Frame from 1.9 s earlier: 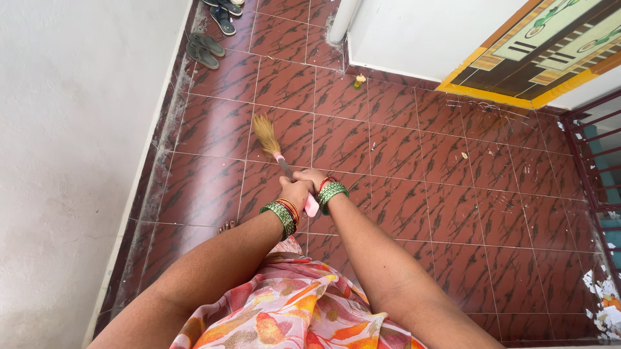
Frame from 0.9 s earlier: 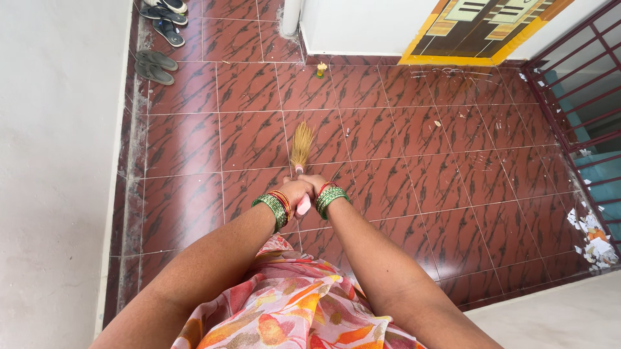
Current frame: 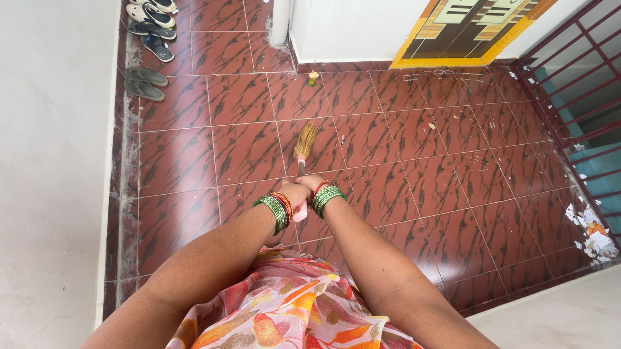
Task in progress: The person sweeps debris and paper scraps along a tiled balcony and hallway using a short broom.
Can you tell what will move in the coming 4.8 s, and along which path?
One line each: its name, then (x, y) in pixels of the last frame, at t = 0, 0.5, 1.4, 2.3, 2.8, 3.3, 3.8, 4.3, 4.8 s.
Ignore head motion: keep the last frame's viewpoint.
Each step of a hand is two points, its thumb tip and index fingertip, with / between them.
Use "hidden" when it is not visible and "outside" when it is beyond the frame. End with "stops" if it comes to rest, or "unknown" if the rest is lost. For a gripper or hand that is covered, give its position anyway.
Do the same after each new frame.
short grass broom with pink handle: (302, 160) (305, 141) (345, 144) (405, 179) (398, 180) (372, 146) (412, 161) (393, 161) (430, 133)
left hand: (311, 198)/(293, 186) (309, 182)/(292, 172) (333, 189)/(327, 174) (394, 206)/(385, 195) (397, 204)/(380, 188) (385, 186)/(373, 176) (404, 194)/(393, 182) (404, 193)/(390, 185) (432, 175)/(421, 164)
right hand: (293, 182)/(291, 191) (297, 168)/(294, 176) (327, 171)/(325, 179) (384, 194)/(379, 200) (379, 192)/(376, 199) (364, 177)/(361, 181) (387, 180)/(384, 187) (381, 185)/(378, 190) (413, 166)/(411, 172)

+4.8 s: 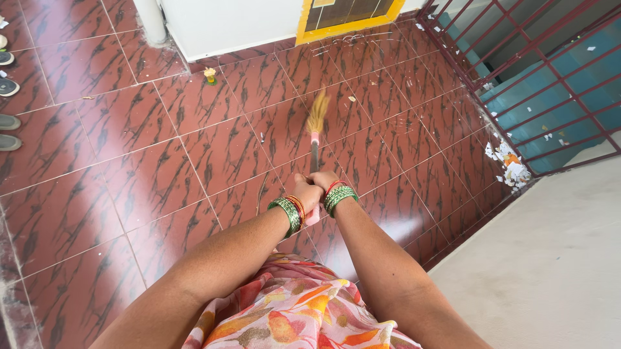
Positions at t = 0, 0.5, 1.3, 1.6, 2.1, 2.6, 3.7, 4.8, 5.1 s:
short grass broom with pink handle: (314, 141) (310, 145) (302, 104) (344, 115) (353, 100) (335, 89) (342, 77) (327, 52) (331, 39)
left hand: (323, 191)/(311, 179) (320, 174)/(306, 167) (317, 144)/(303, 137) (344, 133)/(330, 129) (363, 113)/(354, 114) (371, 106)/(350, 105) (366, 88)/(348, 90) (354, 56)/(336, 64) (359, 49)/(337, 55)
right hand: (308, 178)/(308, 184) (308, 168)/(308, 174) (303, 140)/(303, 146) (328, 126)/(328, 134) (336, 115)/(335, 123) (341, 108)/(340, 114) (341, 93)/(341, 100) (331, 70)/(330, 77) (334, 58)/(333, 65)

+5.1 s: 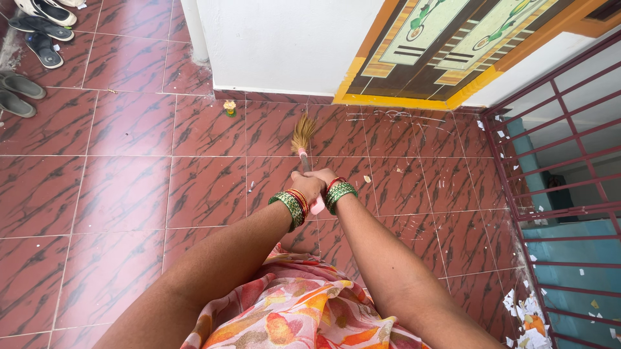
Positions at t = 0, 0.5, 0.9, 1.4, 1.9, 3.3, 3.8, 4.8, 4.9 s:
short grass broom with pink handle: (303, 154) (362, 146) (361, 141) (338, 134) (304, 152) (252, 218) (201, 225) (220, 240) (200, 245)
left hand: (320, 186)/(300, 176) (361, 173)/(349, 168) (376, 163)/(348, 149) (362, 158)/(342, 155) (339, 178)/(315, 176) (267, 251)/(247, 240) (245, 255)/(222, 250) (235, 273)/(226, 272) (231, 273)/(210, 271)
right hand: (304, 173)/(303, 178) (340, 159)/(339, 165) (348, 152)/(348, 158) (335, 153)/(337, 159) (306, 175)/(309, 179) (245, 231)/(250, 235) (218, 245)/(222, 245) (214, 253)/(220, 254) (206, 260)/(213, 259)

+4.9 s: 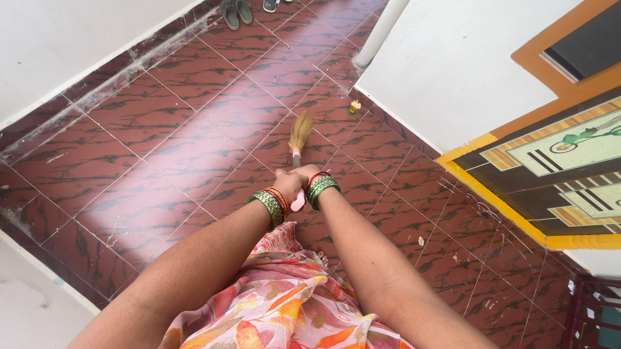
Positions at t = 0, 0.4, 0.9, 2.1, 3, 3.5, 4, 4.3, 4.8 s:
short grass broom with pink handle: (296, 154) (301, 146) (317, 170) (312, 150) (352, 120) (343, 96) (359, 146) (351, 163) (369, 182)
left hand: (306, 183)/(291, 173) (308, 180)/(295, 172) (311, 194)/(309, 193) (323, 170)/(304, 159) (374, 133)/(357, 131) (372, 131)/(352, 127) (380, 165)/(361, 161) (387, 186)/(362, 181) (419, 220)/(394, 214)
right hand: (286, 171)/(288, 176) (287, 170)/(292, 176) (312, 157)/(321, 157) (304, 155)/(306, 161) (337, 137)/(339, 140) (341, 131)/(342, 135) (341, 166)/(341, 170) (350, 187)/(349, 187) (378, 210)/(376, 208)

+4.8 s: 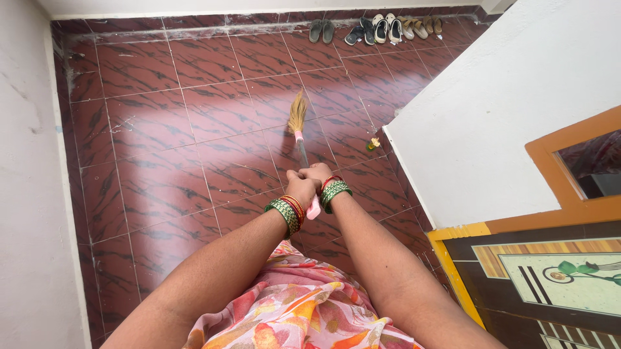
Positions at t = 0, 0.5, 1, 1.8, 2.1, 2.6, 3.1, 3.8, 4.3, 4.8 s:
short grass broom with pink handle: (299, 137) (290, 140) (283, 178) (325, 147) (302, 172) (306, 209) (341, 164) (320, 175) (325, 126) (294, 129)
left hand: (318, 186)/(303, 175) (328, 193)/(311, 188) (345, 192)/(321, 193) (373, 177)/(354, 178) (374, 188)/(352, 194) (373, 200)/(349, 208) (376, 191)/(357, 191) (378, 175)/(362, 179) (355, 150)/(336, 148) (338, 143)/(315, 144)
right hand: (299, 175)/(301, 176) (304, 184)/(304, 184) (310, 195)/(310, 197) (337, 177)/(340, 177) (331, 194)/(327, 190) (334, 212)/(334, 211) (344, 194)/(346, 191) (341, 188)/(339, 189) (324, 155)/(329, 156) (310, 152)/(308, 155)

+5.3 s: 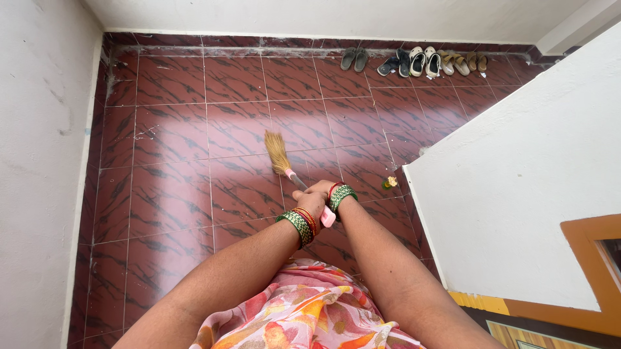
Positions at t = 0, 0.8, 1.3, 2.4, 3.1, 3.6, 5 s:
short grass broom with pink handle: (290, 174) (322, 140) (342, 180) (362, 182) (406, 165) (367, 161) (307, 98)
left hand: (326, 197)/(309, 192) (372, 173)/(351, 170) (402, 184)/(385, 188) (431, 188)/(407, 193) (439, 185)/(420, 185) (431, 185)/(408, 185) (361, 113)/(341, 115)
right hand: (304, 199)/(304, 199) (338, 176)/(341, 178) (367, 197)/(367, 196) (387, 203)/(386, 202) (393, 186)/(394, 186) (383, 187)/(385, 189) (327, 128)/(328, 130)

